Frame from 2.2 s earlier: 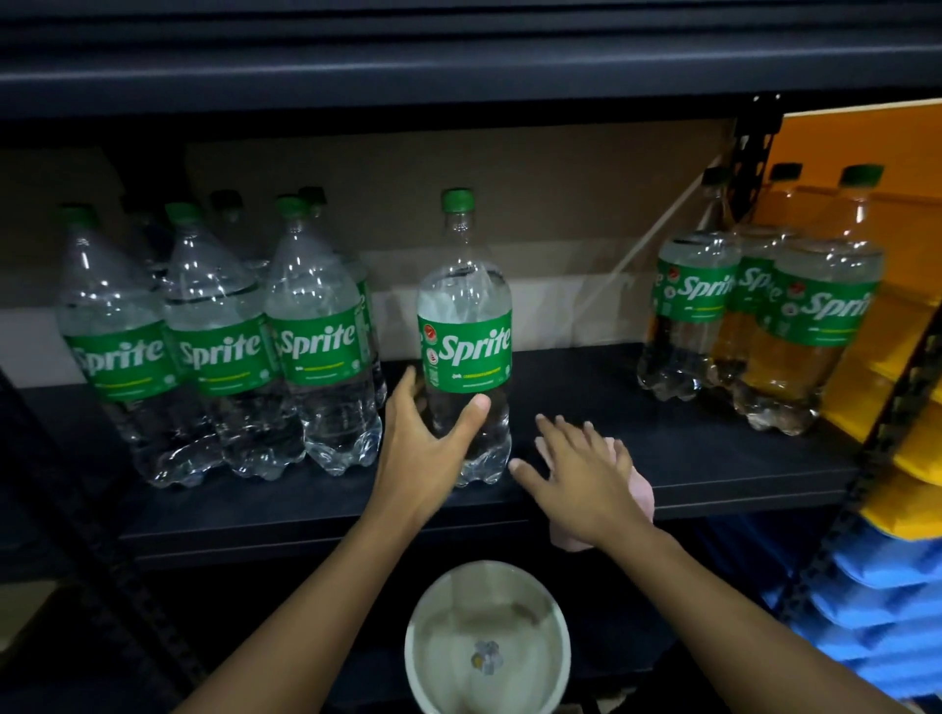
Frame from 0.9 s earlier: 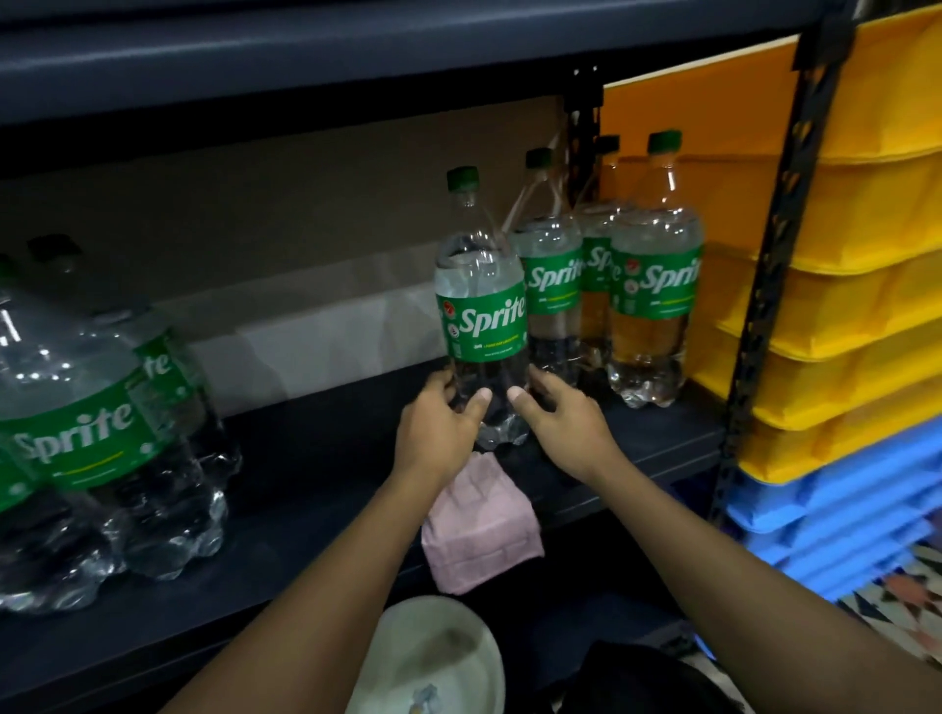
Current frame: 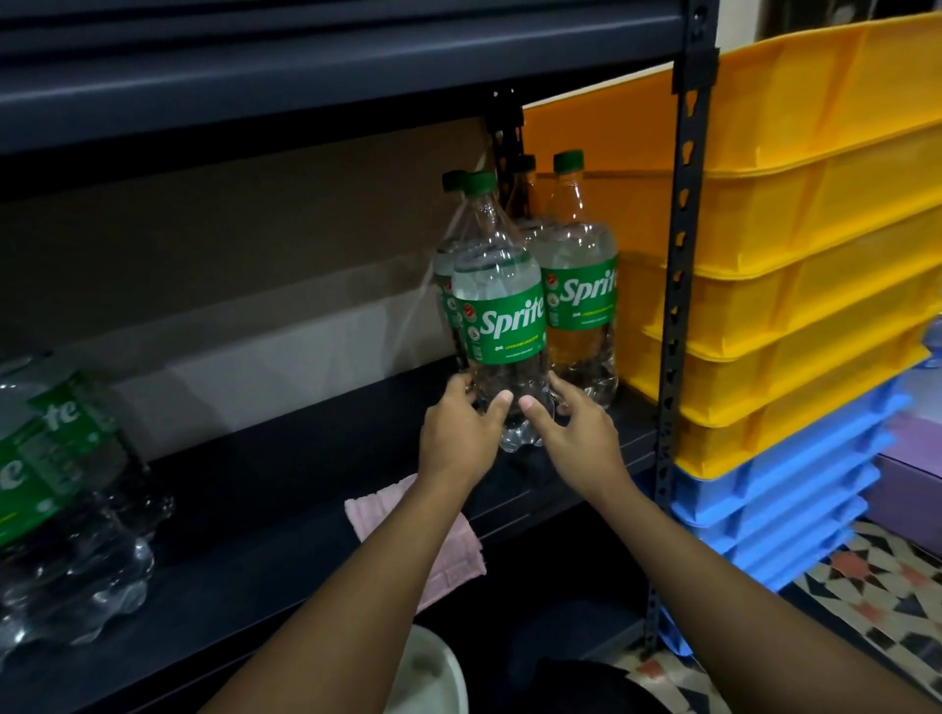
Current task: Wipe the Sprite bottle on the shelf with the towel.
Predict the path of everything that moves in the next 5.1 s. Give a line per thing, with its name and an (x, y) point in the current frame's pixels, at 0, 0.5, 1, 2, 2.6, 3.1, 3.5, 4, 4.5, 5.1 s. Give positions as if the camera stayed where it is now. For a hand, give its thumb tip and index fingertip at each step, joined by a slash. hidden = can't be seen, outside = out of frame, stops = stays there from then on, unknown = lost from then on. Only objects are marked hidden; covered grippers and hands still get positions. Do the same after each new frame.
Sprite bottle: (26, 486) (26, 486) (26, 486) (26, 486) (11, 485) (108, 473) (197, 448) (212, 439) (149, 461) (149, 461)
pink towel: (434, 548) (434, 548) (434, 548) (434, 548) (434, 548) (434, 548) (434, 548) (419, 558) (373, 500) (334, 536)
left hand: (505, 390)/(479, 375) (504, 386)/(480, 370) (503, 384)/(479, 368) (71, 615)/(53, 611) (51, 617)/(5, 594) (131, 567)/(91, 538) (249, 554)/(207, 538) (262, 543)/(223, 509) (165, 514)/(142, 512) (245, 512)/(240, 516)
right hand: (522, 392)/(548, 366) (520, 387)/(548, 368) (519, 387)/(547, 373) (174, 561)/(180, 541) (49, 598)/(93, 533) (161, 579)/(187, 522) (257, 544)/(261, 501) (313, 545)/(372, 493) (350, 449)/(336, 468) (302, 462)/(254, 458)

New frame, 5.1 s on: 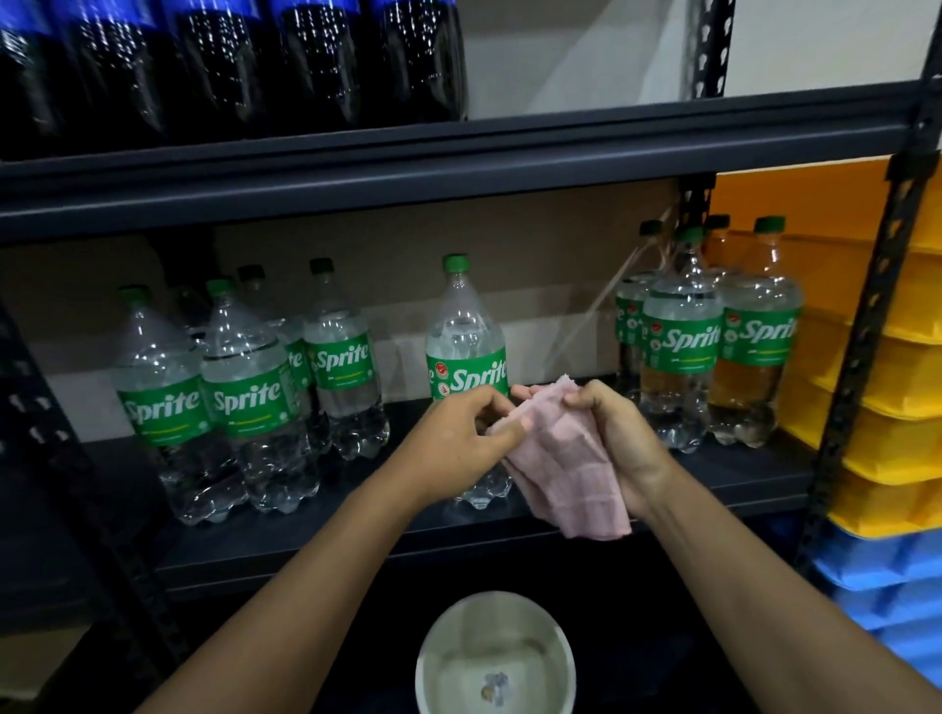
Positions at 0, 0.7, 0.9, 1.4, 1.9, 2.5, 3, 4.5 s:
Sprite bottle: (467, 378) (467, 378) (467, 378) (467, 378) (467, 378) (465, 389) (456, 393) (460, 402)
pink towel: (567, 459) (484, 471) (475, 478) (505, 463) (516, 414) (504, 359) (460, 278) (484, 316)
left hand: (532, 421)/(515, 427) (488, 424)/(487, 421) (473, 433)/(470, 428) (491, 404)/(489, 415) (486, 336)/(497, 349) (408, 352)/(447, 363) (421, 352)/(469, 344) (425, 355)/(475, 362)
right hand: (560, 402)/(510, 398) (505, 435)/(493, 424) (493, 447)/(513, 450) (497, 420)/(514, 391) (508, 397)/(480, 390) (497, 371)/(508, 348) (449, 312)/(462, 254) (472, 308)/(501, 254)

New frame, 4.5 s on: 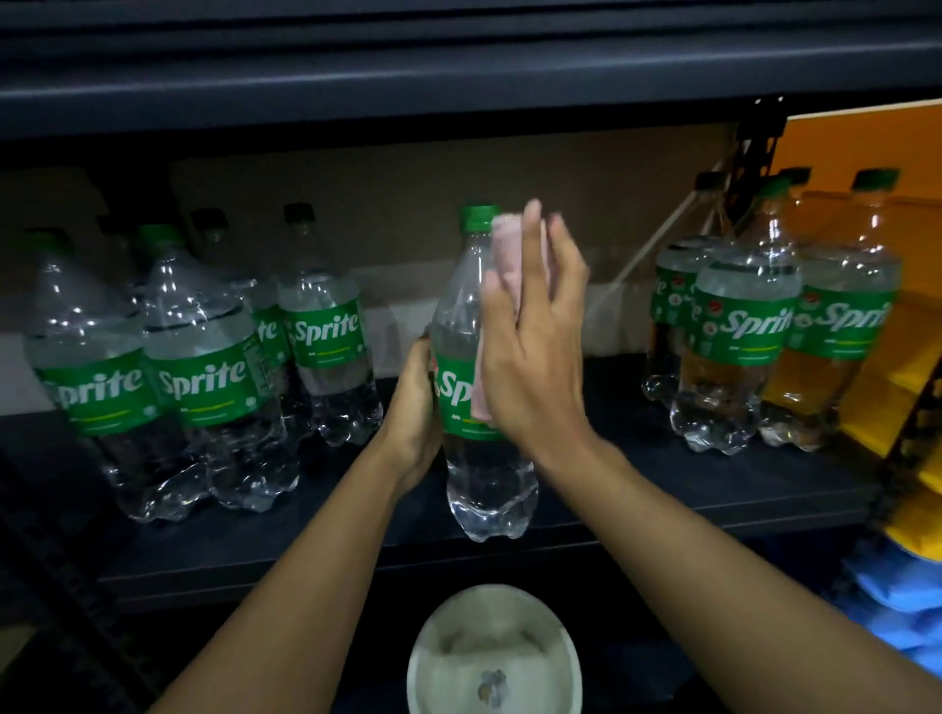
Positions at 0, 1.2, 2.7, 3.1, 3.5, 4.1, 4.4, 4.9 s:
pink towel: (508, 287) (485, 309) (510, 469) (488, 317) (504, 388) (492, 295) (501, 317) (504, 414)
left hand: (428, 332)/(489, 343) (440, 286)/(496, 305) (455, 288)/(452, 313) (437, 287)/(496, 303) (450, 277)/(474, 303) (450, 272)/(500, 300) (470, 271)/(488, 294) (459, 287)/(452, 319)
right hand: (497, 276)/(538, 203) (484, 234)/(507, 178) (494, 467)/(551, 410) (491, 264)/(495, 219) (483, 399)/(539, 339) (497, 248)/(493, 217) (495, 312)/(526, 255) (509, 385)/(547, 332)

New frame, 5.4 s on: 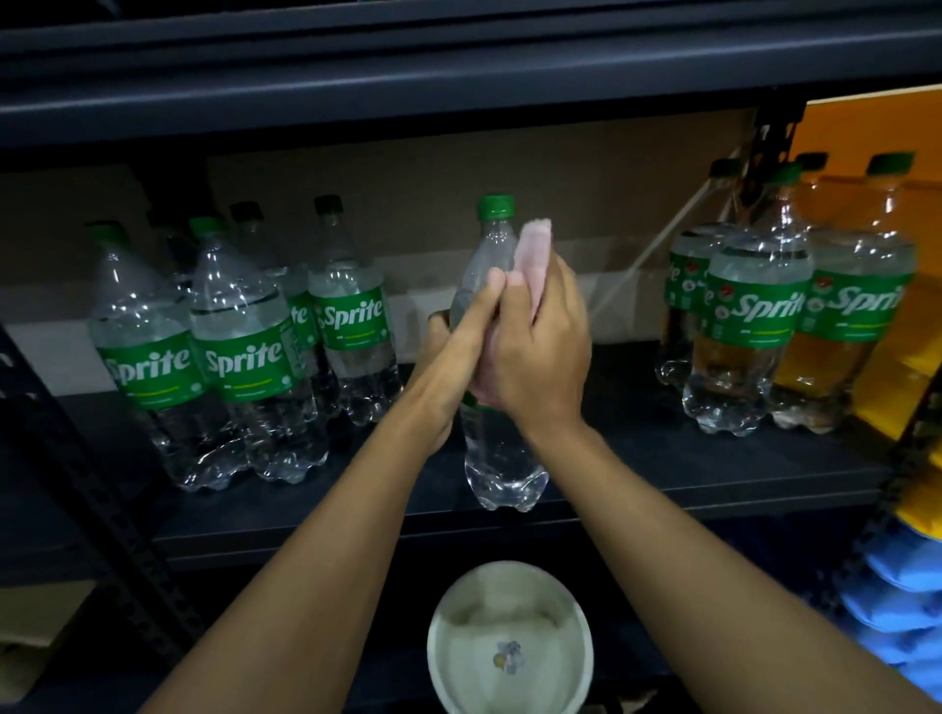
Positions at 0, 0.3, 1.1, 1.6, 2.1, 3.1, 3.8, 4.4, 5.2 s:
Sprite bottle: (493, 371) (504, 368) (502, 368) (488, 371) (499, 365) (539, 378) (501, 342) (480, 355) (488, 347)
pink towel: (527, 280) (525, 445) (521, 401) (516, 334) (542, 403) (681, 424) (630, 461) (649, 486) (619, 489)
left hand: (503, 264)/(499, 291) (500, 278)/(446, 312) (480, 279)/(479, 306) (448, 288)/(507, 301) (542, 401)/(482, 362) (530, 338)/(592, 376) (556, 348)/(482, 363) (527, 381)/(440, 357) (500, 446)/(460, 410)
right hand: (520, 275)/(533, 235) (513, 436)/(560, 385) (504, 404)/(561, 345) (513, 311)/(544, 258) (559, 368)/(523, 371) (644, 409)/(634, 372) (647, 402)/(603, 400) (579, 472)/(587, 448) (527, 437)/(547, 400)

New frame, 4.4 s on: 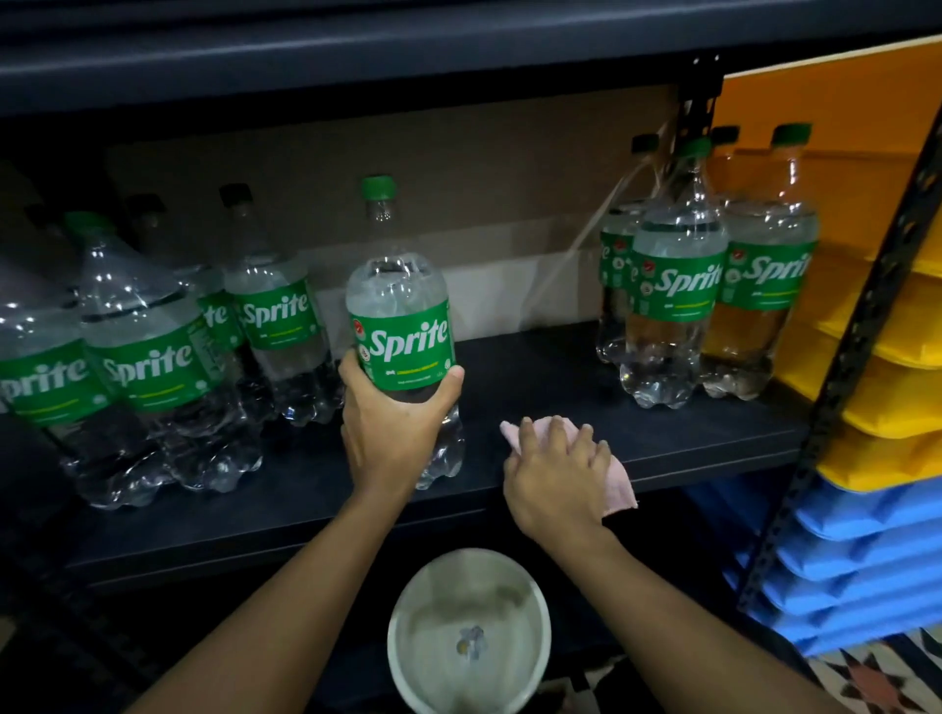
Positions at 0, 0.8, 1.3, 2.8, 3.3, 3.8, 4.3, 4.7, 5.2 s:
Sprite bottle: (403, 345) (413, 336) (450, 309) (566, 271) stops
Sprite bottle: (277, 315) (277, 315) (277, 315) (277, 315) (277, 315) (277, 315) (279, 315) (309, 323) (381, 348)
pink towel: (581, 464) (554, 468) stops
left hand: (455, 368)/(366, 350) (435, 436)/(394, 403) (460, 396)/(434, 384) (563, 352)/(541, 343) (533, 351)/(512, 344) (334, 403)/(324, 393) (312, 417)/(282, 389) (325, 412)/(287, 390) (401, 435)/(360, 416)
right hand: (518, 456)/(528, 430) (461, 425)/(484, 385) (468, 399)/(483, 374) (561, 378)/(571, 366) (553, 381)/(556, 375) (384, 398)/(381, 389) (314, 394)/(308, 369) (330, 403)/(343, 372) (395, 437)/(418, 402)

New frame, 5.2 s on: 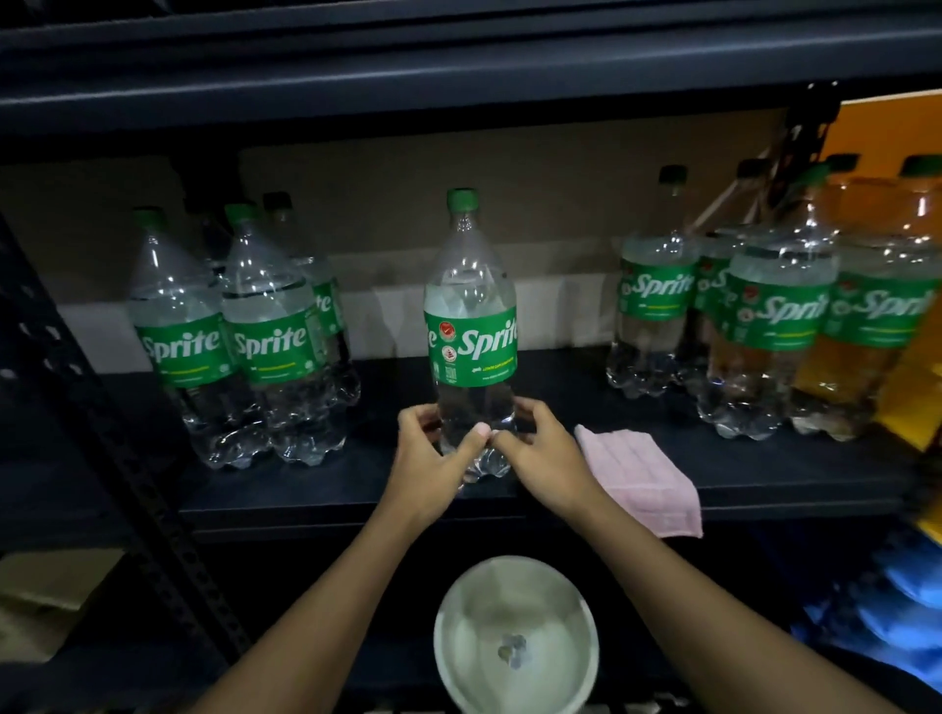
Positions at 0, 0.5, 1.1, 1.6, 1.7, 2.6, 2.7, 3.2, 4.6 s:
Sprite bottle: (473, 347) (494, 350) (509, 354) (504, 364) (502, 361) (522, 361) (513, 371) (529, 354) (513, 362)
pink towel: (643, 478) (629, 497) (574, 430) (530, 262) (527, 291) (502, 219) (511, 244) (538, 416) (520, 292)
left hand: (482, 432)/(443, 410) (511, 441)/(476, 411) (531, 439)/(491, 414) (524, 405)/(503, 402) (459, 335)/(487, 359) (492, 240)/(542, 259) (502, 235)/(541, 261) (517, 263)/(507, 280) (493, 250)/(531, 276)
right hand: (481, 432)/(500, 402) (564, 450)/(603, 424) (575, 376)/(573, 338) (511, 248)/(523, 184) (505, 310)/(520, 238) (506, 206)/(503, 160) (513, 250)/(529, 189) (530, 409)/(576, 360) (531, 214)/(511, 238)

